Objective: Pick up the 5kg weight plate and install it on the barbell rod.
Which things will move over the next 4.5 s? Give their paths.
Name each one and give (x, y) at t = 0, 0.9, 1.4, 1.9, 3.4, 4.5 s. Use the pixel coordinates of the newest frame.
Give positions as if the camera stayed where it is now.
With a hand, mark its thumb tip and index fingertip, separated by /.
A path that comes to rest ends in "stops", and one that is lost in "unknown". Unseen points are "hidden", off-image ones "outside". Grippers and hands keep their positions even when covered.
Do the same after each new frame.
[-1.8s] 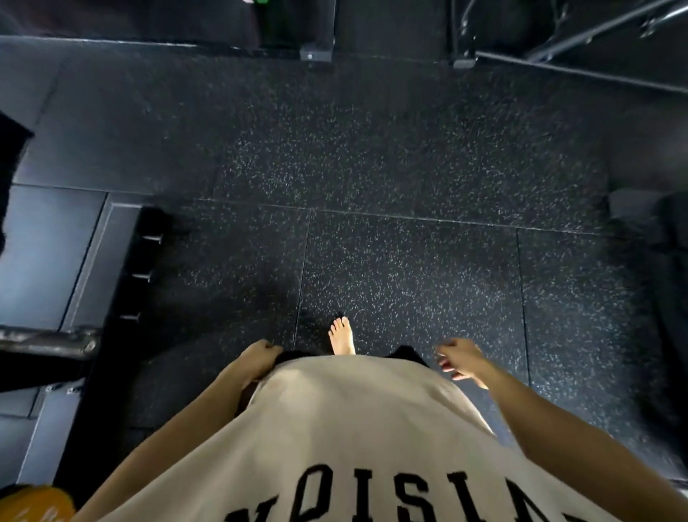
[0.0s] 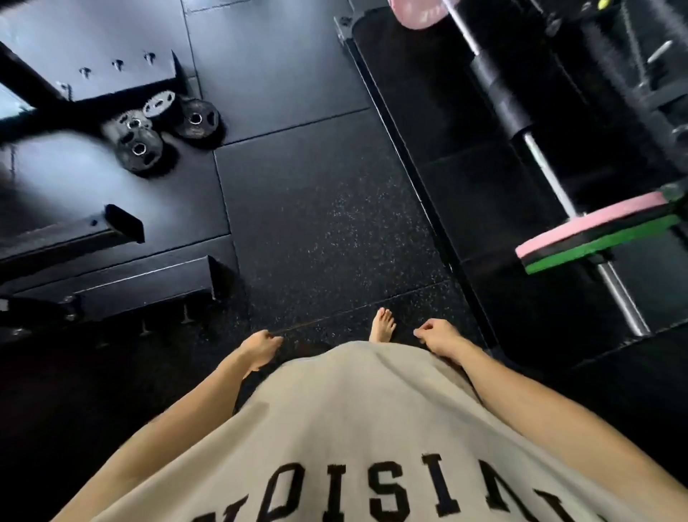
black 5kg Hammer Strength weight plate: (139, 150) (139, 150) (139, 150) (139, 150) (136, 147) outside
left hand: (281, 329)/(275, 339) (209, 139)/(213, 150) (140, 82)/(146, 94) (69, 74)/(77, 78) (142, 161)/(137, 170) outside
right hand: (415, 316)/(419, 320) (302, 89)/(305, 93) (219, 22)/(226, 28) outside/(113, 1) (127, 134)/(123, 133) outside

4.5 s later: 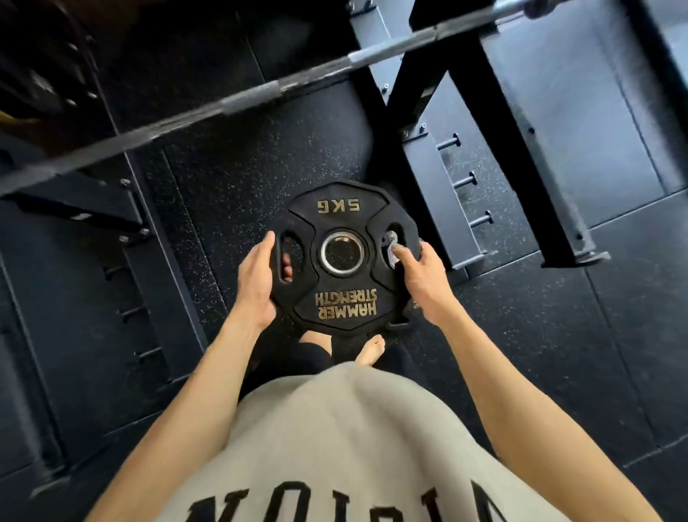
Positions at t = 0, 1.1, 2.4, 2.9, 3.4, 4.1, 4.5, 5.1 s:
black 5kg Hammer Strength weight plate: (342, 255) outside hidden hidden hidden hidden hidden hidden
left hand: (274, 234)/(283, 246) outside unknown
right hand: (395, 243)/(395, 248) outside unknown

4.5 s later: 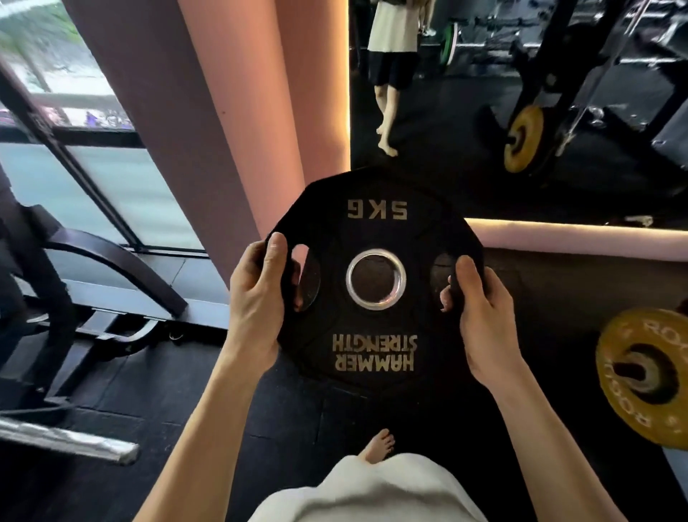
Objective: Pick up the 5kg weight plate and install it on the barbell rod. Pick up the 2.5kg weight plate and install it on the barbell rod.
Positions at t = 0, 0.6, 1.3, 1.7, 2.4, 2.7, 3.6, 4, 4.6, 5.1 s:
black 5kg Hammer Strength weight plate: (376, 280) (467, 139) (665, 101) outside outside outside outside outside outside hidden
left hand: (281, 227)/(293, 252) (425, 93)/(426, 114) (661, 54)/(658, 70) outside outside outside outside outside outside (548, 257)/(540, 260)
right hand: (461, 252)/(447, 273) (538, 142)/(521, 155) outside outside outside outside outside outside outside (582, 336)/(562, 338)

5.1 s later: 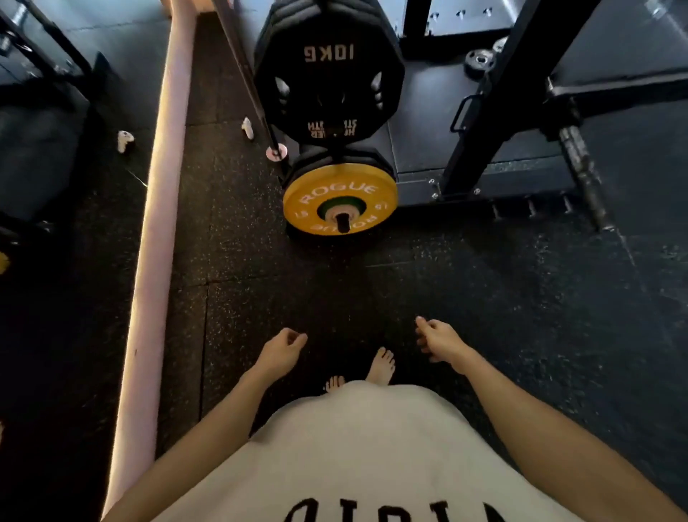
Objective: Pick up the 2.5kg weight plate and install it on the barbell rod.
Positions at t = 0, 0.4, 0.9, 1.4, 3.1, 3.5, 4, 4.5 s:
left hand: (304, 333)/(300, 339) (306, 401)/(295, 402) (460, 397)/(448, 389) (637, 425)/(617, 418) outside outside outside outside
right hand: (419, 317)/(417, 333) (439, 433)/(441, 439) outside outside outside outside outside outside

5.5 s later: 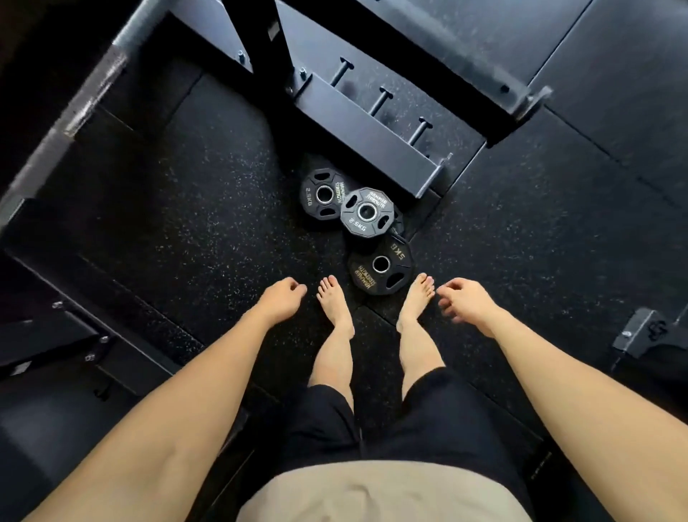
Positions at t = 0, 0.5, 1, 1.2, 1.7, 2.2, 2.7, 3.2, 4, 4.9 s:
black 2.5kg Hammer Strength weight plate: (367, 212) (367, 212) (367, 218) (363, 218) (353, 199) (361, 303) outside outside outside outside
left hand: (306, 282)/(304, 289) (335, 207)/(334, 219) (343, 215)/(340, 216) (338, 224)/(340, 218) (302, 224)/(301, 213) (196, 384)/(249, 362) unknown
right hand: (439, 285)/(435, 292) (393, 222)/(394, 231) (382, 215)/(387, 224) (384, 211)/(386, 215) (402, 167)/(400, 175) (449, 175)/(442, 198) outside outside outside outside

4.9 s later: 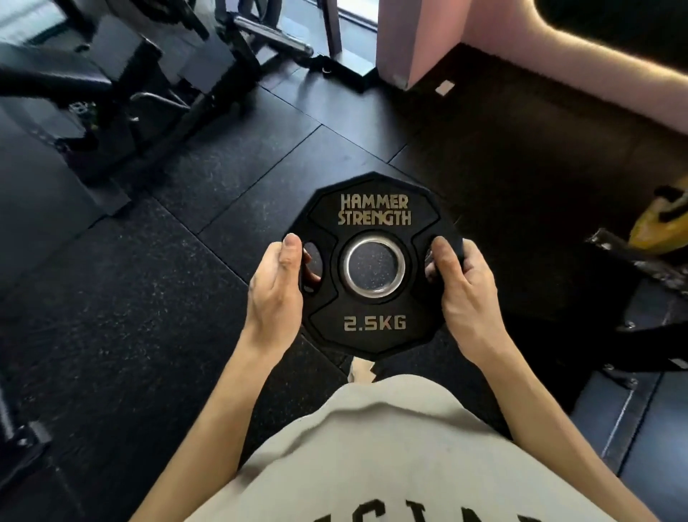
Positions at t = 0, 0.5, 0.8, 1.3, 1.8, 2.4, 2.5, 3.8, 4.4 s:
black 2.5kg Hammer Strength weight plate: (373, 265) (408, 56) outside outside outside outside outside hidden hidden
left hand: (287, 239)/(309, 269) (358, 8)/(363, 54) outside outside outside outside outside unknown
right hand: (436, 241)/(429, 254) (460, 22)/(453, 46) outside outside outside outside outside unknown

